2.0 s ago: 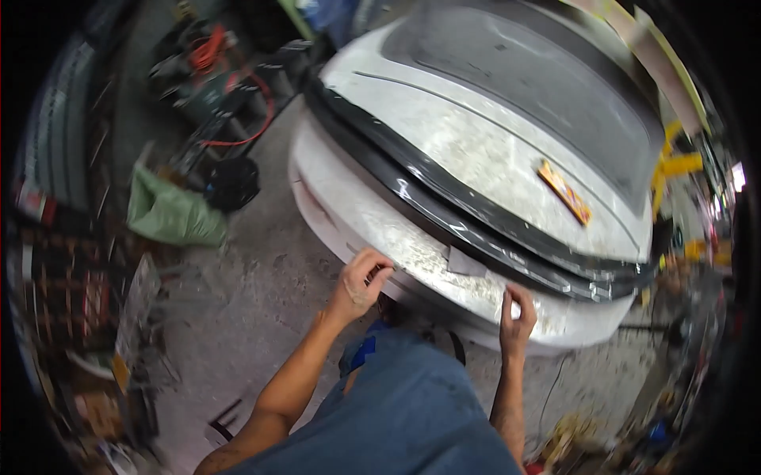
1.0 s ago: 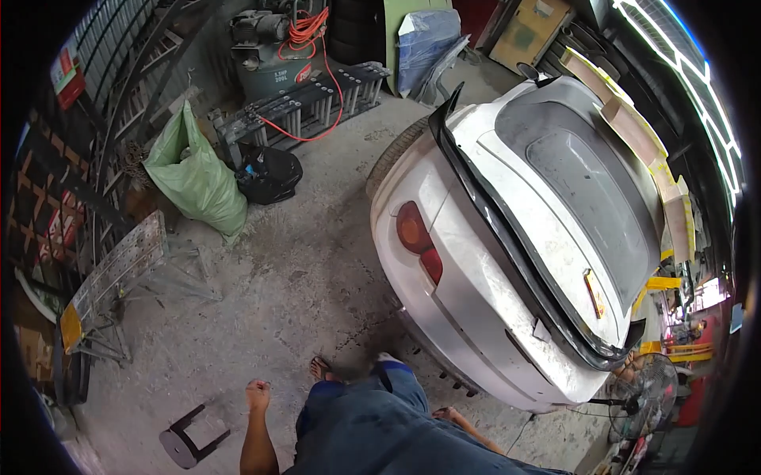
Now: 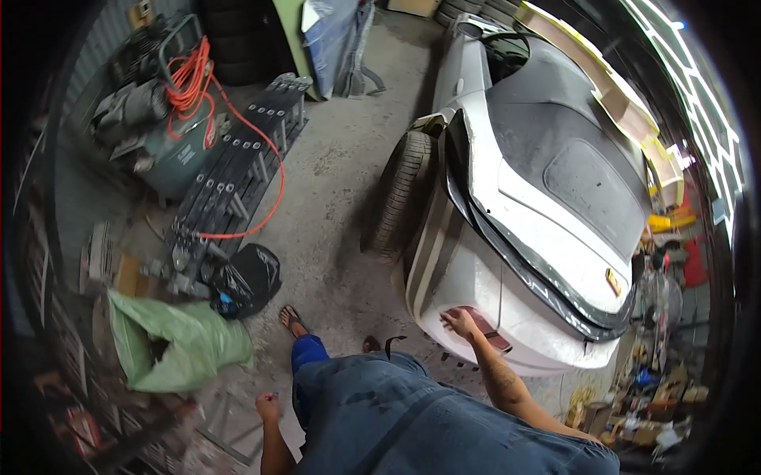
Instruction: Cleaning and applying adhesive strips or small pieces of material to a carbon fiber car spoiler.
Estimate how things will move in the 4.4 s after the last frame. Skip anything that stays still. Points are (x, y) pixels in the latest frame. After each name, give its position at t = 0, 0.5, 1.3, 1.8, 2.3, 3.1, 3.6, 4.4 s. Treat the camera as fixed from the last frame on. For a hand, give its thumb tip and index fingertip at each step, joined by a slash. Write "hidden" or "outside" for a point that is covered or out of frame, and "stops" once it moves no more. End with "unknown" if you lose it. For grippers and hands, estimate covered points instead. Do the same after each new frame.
left hand: (275, 391)/(274, 393) (221, 276)/(217, 277) (349, 296)/(348, 294) (442, 358)/(439, 352) (514, 407)/(514, 404) (544, 394)/(541, 390) (576, 383)/(572, 382) (604, 382)/(601, 383)
right hand: (445, 317)/(444, 320) (405, 373)/(404, 377) (328, 458)/(322, 457) (308, 454)/(299, 450) outside (544, 469)/(541, 468) (560, 435)/(558, 435) (604, 371)/(601, 372)

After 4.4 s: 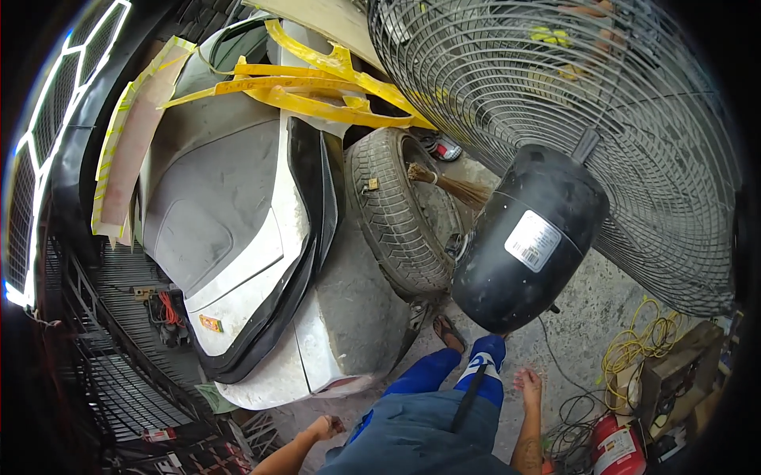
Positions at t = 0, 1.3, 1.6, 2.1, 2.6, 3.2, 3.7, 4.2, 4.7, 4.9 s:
left hand: (344, 429)/(342, 428) (346, 420)/(345, 420) (349, 423)/(349, 422) (347, 443)/(349, 442) (350, 455)/(354, 452) (343, 446)/(346, 444) (334, 430)/(339, 428) (348, 452)/(348, 447) (377, 460)/(374, 456) (393, 467)/(393, 463)
right hand: (524, 369)/(519, 372) (528, 386)/(523, 388) (533, 383)/(527, 385) (512, 368)/(507, 367) (459, 395)/(490, 392) (460, 386)/(483, 383) (467, 390)/(490, 380) (467, 415)/(482, 407) (515, 422)/(512, 424) (554, 423)/(551, 427)

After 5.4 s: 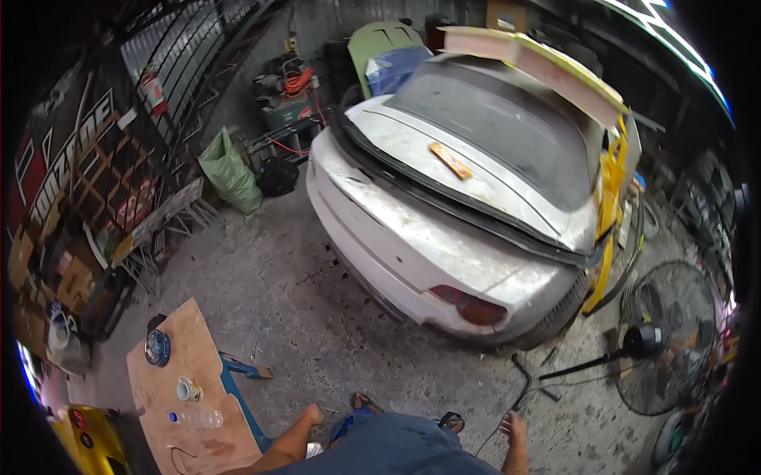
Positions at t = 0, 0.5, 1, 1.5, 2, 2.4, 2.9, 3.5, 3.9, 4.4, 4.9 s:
small gray cloth: (360, 177) (360, 177) (360, 177) (360, 177) (357, 177) (397, 181) (400, 185) (391, 177) (382, 175) (390, 178) (397, 182)
left hand: (323, 417)/(318, 414) (300, 389)/(301, 390) (253, 344)/(252, 349) (234, 274)/(235, 275) (271, 222)/(270, 223) (270, 243)/(268, 245) (290, 216)/(289, 218) stops
right hand: (508, 413)/(504, 415) (395, 350)/(402, 352) (320, 281)/(324, 285) (316, 229)/(321, 235) (352, 180)/(359, 179) (391, 181)/(396, 183) (386, 188)/(398, 184) (381, 183)/(389, 175) (378, 178)/(386, 175) (378, 181)/(388, 177) (393, 182)/(401, 182)

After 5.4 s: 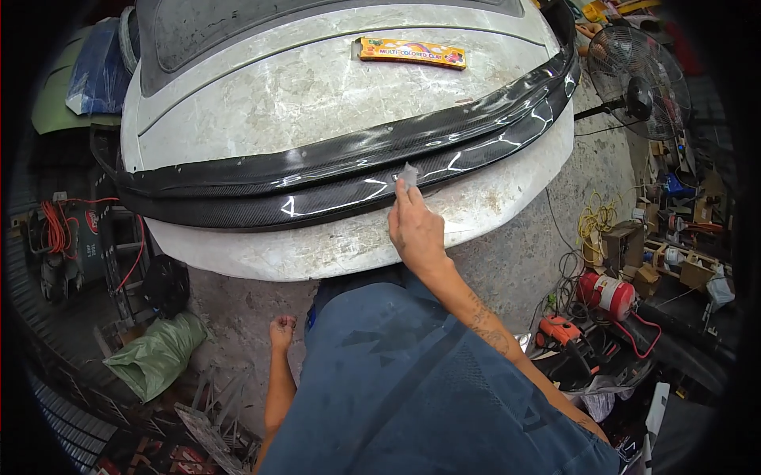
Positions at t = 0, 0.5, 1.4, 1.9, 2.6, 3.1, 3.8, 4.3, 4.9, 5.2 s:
small gray cloth: (408, 177) (435, 170) hidden hidden hidden hidden (416, 236) (416, 236) (481, 288) (530, 307)
small dark green clay piece: hidden hidden hidden hidden hidden hidden (425, 314) (446, 202) stops
left hand: (291, 319)/(293, 320) (287, 318)/(288, 319) (334, 342)/(333, 341) (342, 394)/(341, 393) (342, 443)/(342, 440) (349, 429)/(347, 425) (430, 328)/(421, 320) (408, 253)/(399, 239) (499, 287)/(495, 283) (550, 316)/(547, 309)
right hand: (394, 208)/(401, 181) (433, 198)/(433, 173) (356, 253)/(349, 245) (327, 361)/(320, 347) (323, 448)/(317, 438) (353, 431)/(349, 424) (441, 315)/(435, 312) (465, 213)/(463, 202) (490, 303)/(499, 263) (536, 318)/(530, 306)

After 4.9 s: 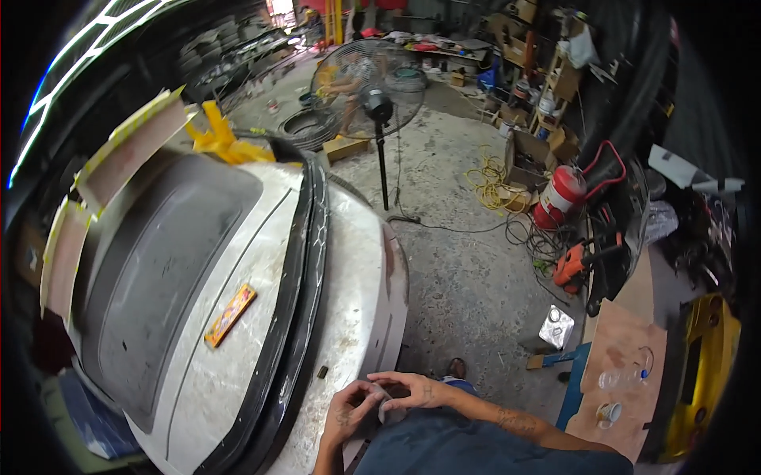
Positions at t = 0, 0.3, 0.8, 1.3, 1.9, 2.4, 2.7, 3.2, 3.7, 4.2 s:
small gray cloth: (385, 398) (452, 355) (536, 294) (522, 206) (501, 143) (496, 103) (488, 89) hidden hidden hidden
left hand: (377, 394)/(375, 393) (457, 350)/(451, 349) (538, 276)/(534, 277) (520, 192)/(518, 194) (496, 140)/(495, 142) (494, 96)/(494, 100) (484, 81)/(484, 84) (408, 116)/(406, 120) (424, 108)/(422, 112) (384, 95)/(385, 98)
right hand: (386, 406)/(372, 378) (460, 357)/(451, 355) (539, 296)/(535, 290) (528, 205)/(525, 199) (505, 136)/(502, 130) (498, 98)/(497, 97) (488, 85)/(488, 86) (477, 99)/(478, 101) (452, 80)/(455, 82) (438, 83)/(439, 85)

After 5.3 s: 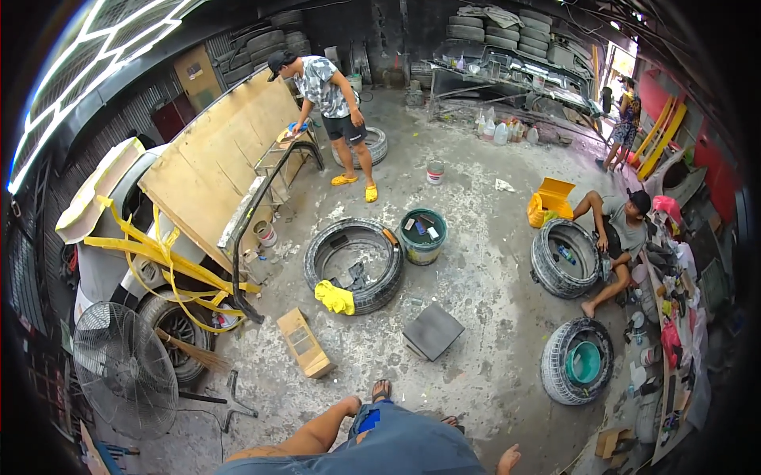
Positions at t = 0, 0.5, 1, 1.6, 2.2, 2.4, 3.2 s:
left hand: (367, 412)/(358, 412) (365, 384)/(362, 387) (389, 394)/(381, 389) (394, 381)/(385, 388) (377, 385)/(371, 390) (385, 379)/(377, 388) (381, 385)/(376, 386)
right hand: (514, 447)/(511, 455) (498, 436)/(501, 441) (490, 435)/(493, 438) (480, 436)/(481, 438) (475, 443)/(476, 443) (475, 443)/(475, 443) (473, 442)/(467, 452)

